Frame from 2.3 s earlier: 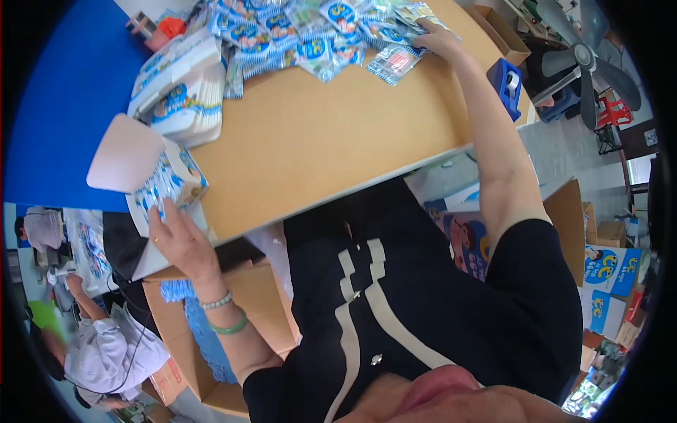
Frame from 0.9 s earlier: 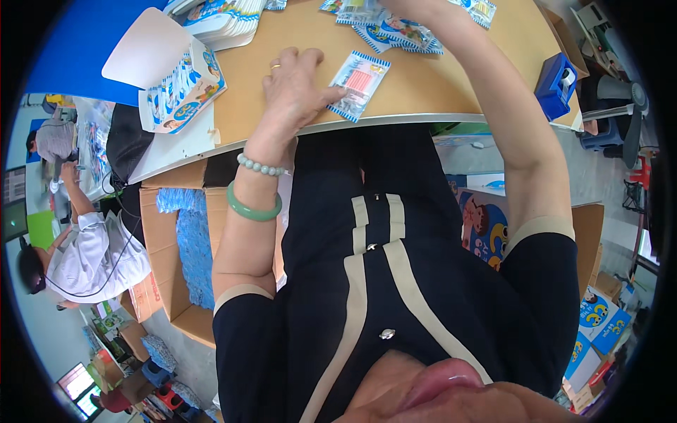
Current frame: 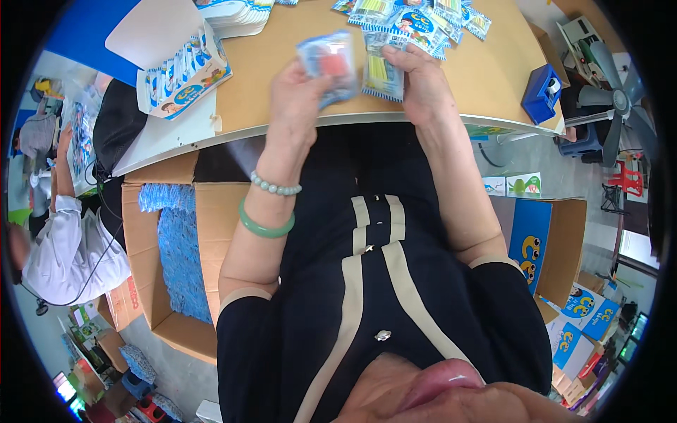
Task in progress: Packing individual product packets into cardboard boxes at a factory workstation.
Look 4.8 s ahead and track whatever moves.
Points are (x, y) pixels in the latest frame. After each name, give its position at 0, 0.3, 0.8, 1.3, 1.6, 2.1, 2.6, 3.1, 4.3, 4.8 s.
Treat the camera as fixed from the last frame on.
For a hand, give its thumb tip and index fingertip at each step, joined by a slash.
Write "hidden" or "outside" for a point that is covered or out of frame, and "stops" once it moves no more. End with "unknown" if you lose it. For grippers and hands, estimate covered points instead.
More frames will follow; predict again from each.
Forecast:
bunch of blue and white candy packets: (329, 67) (349, 65) (314, 75) (318, 77) (315, 70) (308, 59) (284, 70) (276, 71) (300, 60) (300, 68)
blue-edged packet of yellow candy: (384, 66) (360, 73) (313, 63) (311, 68) (308, 62) hidden hidden hidden hidden hidden
blue and white CC candy packet: hidden hidden hidden (358, 10) (360, 8) (306, 52) (289, 63) (283, 62) hidden hidden
left hand: (336, 68)/(332, 56) (353, 59)/(354, 50) (311, 50)/(312, 46) (310, 61)/(312, 49) (304, 59)/(302, 46) (304, 52)/(296, 42) (285, 53)/(284, 47) (279, 55)/(278, 46) (311, 39)/(313, 46) (302, 49)/(300, 47)
right hand: (385, 46)/(377, 41) (358, 54)/(356, 51) (418, 25)/(415, 20) (371, 9)/(359, 6) (358, 12)/(356, 5) (314, 63)/(319, 57) (419, 39)/(430, 23) (444, 38)/(453, 26) (319, 70)/(317, 45) (404, 35)/(410, 15)

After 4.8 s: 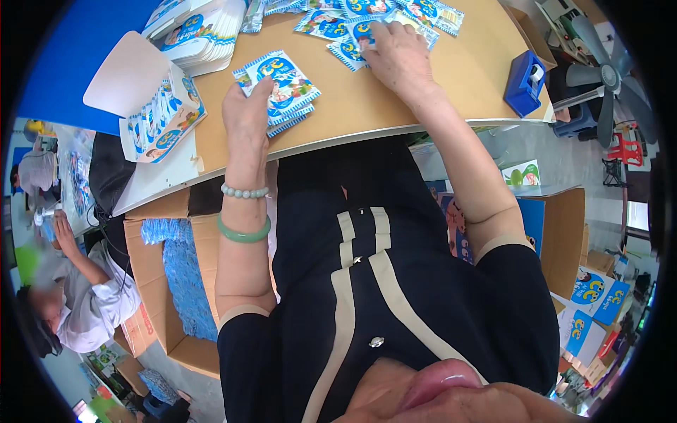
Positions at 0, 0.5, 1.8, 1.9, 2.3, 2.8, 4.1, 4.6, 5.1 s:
blue and white CC candy packet: hidden (419, 42) (393, 44) (393, 42) (385, 41) (281, 74) (289, 81) hidden hidden
left hand: (269, 79)/(268, 77) (266, 80)/(266, 78) (267, 79)/(265, 81) (266, 79)/(265, 81) (267, 80)/(264, 82) (269, 74)/(263, 83) (283, 82)/(261, 88) (286, 74)/(270, 72) (285, 78)/(262, 79)
right hand: (371, 45)/(374, 23) (414, 37)/(427, 31) (391, 46)/(397, 27) (384, 39)/(392, 22) (378, 37)/(396, 25) (289, 83)/(295, 56) (325, 61)/(333, 39) (295, 118)/(294, 83) (427, 14)/(436, 7)

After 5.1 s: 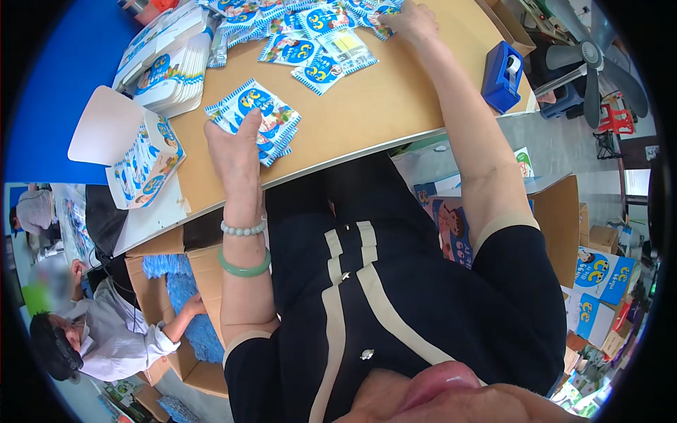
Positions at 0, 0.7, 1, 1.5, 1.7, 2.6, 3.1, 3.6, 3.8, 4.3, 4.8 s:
bunch of blue and white candy packets: (257, 119) (263, 114) (262, 115) (259, 114) (253, 115) (264, 113) (261, 115) (260, 114) (268, 108) (271, 98) (283, 90)
blue and white CC candy packet: hidden (348, 55) (347, 54) (266, 93) (260, 97) (275, 103) (272, 106) hidden hidden hidden hidden
blue and white CC candy packet: (318, 73) (318, 73) (318, 73) (318, 73) (318, 73) (318, 73) (341, 80) (270, 106) (278, 103) hidden hidden
left hand: (257, 108)/(236, 111) (264, 106)/(238, 117) (263, 107)/(236, 118) (258, 101)/(234, 115) (256, 101)/(235, 113) (260, 101)/(241, 108) (256, 103)/(239, 109) (251, 105)/(234, 112) (259, 101)/(239, 108) (279, 97)/(261, 93) (277, 93)/(245, 93)
right hand: (396, 20)/(405, 11) (346, 53)/(365, 43) (340, 42)/(360, 30) (273, 110)/(282, 87) (269, 113)/(277, 91) (305, 48)/(310, 38) (348, 67)/(347, 53) (407, 14)/(415, 16) (434, 11)/(435, 21) (260, 24)/(263, 21) (135, 161)/(134, 152)

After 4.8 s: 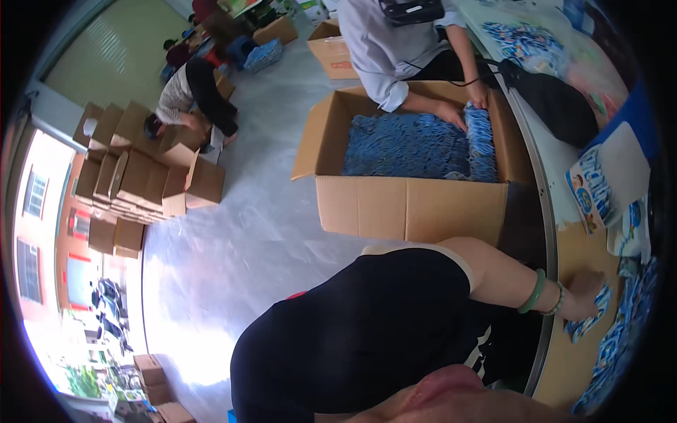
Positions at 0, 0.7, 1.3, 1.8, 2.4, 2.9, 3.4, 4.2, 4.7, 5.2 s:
white and blue display box with lid: (598, 187) (598, 187) (598, 187) (598, 187) (598, 187) (598, 187) (598, 187) (594, 190) (607, 199) (609, 279)
bunch of blue and white candy packets: (588, 312) (586, 301) (592, 313) (591, 332) (586, 334) (620, 191) (607, 178) (606, 176) hidden hidden
left hand: (589, 308)/(597, 280) (591, 306)/(592, 279) (608, 310)/(599, 303) (603, 322)/(601, 305) (597, 322)/(593, 303) (626, 187)/(618, 172) (602, 163)/(602, 157) (594, 192)/(592, 195) (602, 183)/(592, 166) (591, 290)/(600, 247)
right hand: (580, 148)/(582, 143) (592, 312)/(600, 318) (594, 320)/(588, 323) (587, 338)/(586, 332) (581, 335)/(590, 329) (617, 205)/(618, 203) (602, 184)/(610, 193) (606, 199)/(611, 205) (610, 210)/(621, 207) (614, 293)/(627, 279)

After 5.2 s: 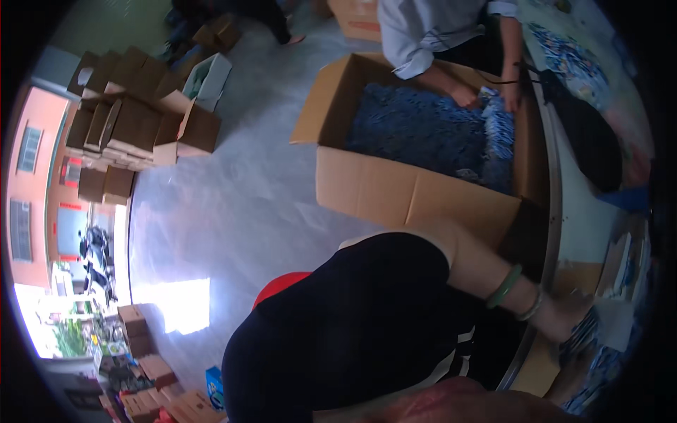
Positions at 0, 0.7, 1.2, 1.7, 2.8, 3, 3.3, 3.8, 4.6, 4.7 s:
white and blue display box with lid: (587, 328) (581, 346) (567, 366) (567, 362) (567, 358) (568, 358) (567, 359) (568, 364) stops
left hand: (568, 332)/(588, 293) (561, 357)/(576, 323) (583, 320)/(583, 310) (582, 335)/(588, 326) (583, 332)/(588, 324) (582, 333)/(587, 324) (581, 334)/(586, 325) (583, 333)/(587, 325) (570, 342)/(571, 341) (571, 345)/(573, 342)
right hand: (588, 340)/(603, 331) (571, 361)/(579, 365) (567, 380)/(576, 383) (556, 352)/(555, 365) (564, 356)/(559, 360) (567, 341)/(561, 352) (557, 351)/(558, 353) (563, 344)/(559, 350) (553, 382)/(554, 385) (551, 381)/(553, 386)

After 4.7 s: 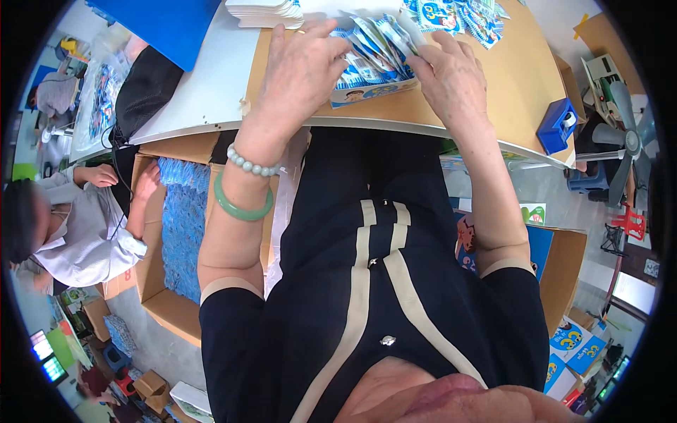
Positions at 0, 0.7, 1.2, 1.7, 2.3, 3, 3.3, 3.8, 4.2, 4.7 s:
left hand: (344, 55)/(342, 51) (346, 54)/(349, 56) (358, 50)/(361, 48) (365, 36)/(367, 33) (380, 37)/(384, 32) (382, 54)/(388, 55) (391, 40)/(409, 29) (405, 74)/(409, 55) (400, 52)/(388, 34) (378, 54)/(372, 37)
right hand: (414, 59)/(424, 52) (366, 29)/(375, 18) (410, 43)/(419, 38) (406, 49)/(415, 38) (420, 55)/(423, 46) (413, 65)/(419, 60) (409, 51)/(412, 46) (436, 25)/(424, 21) (400, 30)/(390, 19) (388, 33)/(390, 11)

